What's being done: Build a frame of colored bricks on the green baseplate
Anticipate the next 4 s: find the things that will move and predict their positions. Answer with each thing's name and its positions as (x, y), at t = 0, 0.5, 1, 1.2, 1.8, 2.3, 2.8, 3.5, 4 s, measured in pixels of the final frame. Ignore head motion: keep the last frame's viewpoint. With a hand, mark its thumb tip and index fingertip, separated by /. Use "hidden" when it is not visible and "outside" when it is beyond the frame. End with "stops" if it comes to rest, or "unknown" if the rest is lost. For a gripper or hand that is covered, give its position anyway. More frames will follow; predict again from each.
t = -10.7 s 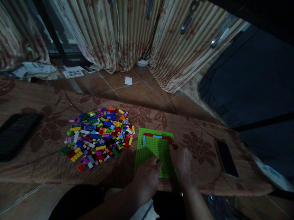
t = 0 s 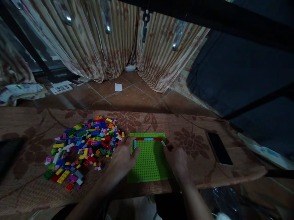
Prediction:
left hand: (137, 147)/(136, 139) (135, 145)/(134, 139) (134, 146)/(134, 140) (134, 149)/(134, 142) (133, 155)/(134, 145) (131, 158)/(134, 146) (130, 158)/(135, 146) (130, 155)/(135, 146) (131, 151)/(134, 147)

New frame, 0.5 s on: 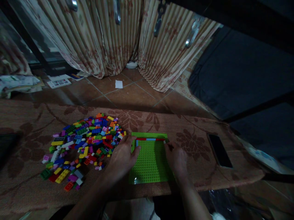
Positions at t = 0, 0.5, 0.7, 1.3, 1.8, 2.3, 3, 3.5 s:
left hand: (138, 146)/(136, 139) (137, 147)/(136, 140) (137, 149)/(136, 142) (135, 156)/(136, 145) (133, 158)/(137, 146) (132, 158)/(137, 146) (132, 156)/(137, 146) (133, 151)/(136, 147)

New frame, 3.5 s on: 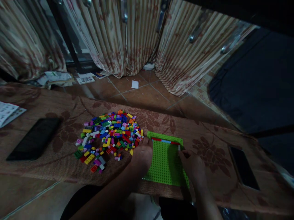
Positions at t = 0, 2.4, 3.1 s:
red narrow brick: hidden (135, 142) (161, 147)
right hand: (180, 151)/(180, 155) (135, 145)/(135, 145) (164, 148)/(164, 145)

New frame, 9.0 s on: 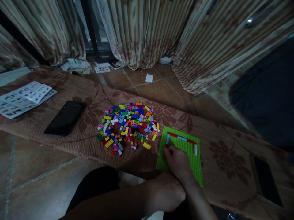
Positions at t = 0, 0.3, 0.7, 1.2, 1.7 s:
left hand: (179, 198)/(180, 196) (178, 183)/(174, 181) (164, 147)/(164, 140) (166, 143)/(164, 143) (166, 144)/(164, 145)
right hand: (164, 148)/(166, 156) (196, 147)/(194, 153) (201, 148)/(197, 151) (194, 146)/(193, 150) (195, 146)/(194, 151)

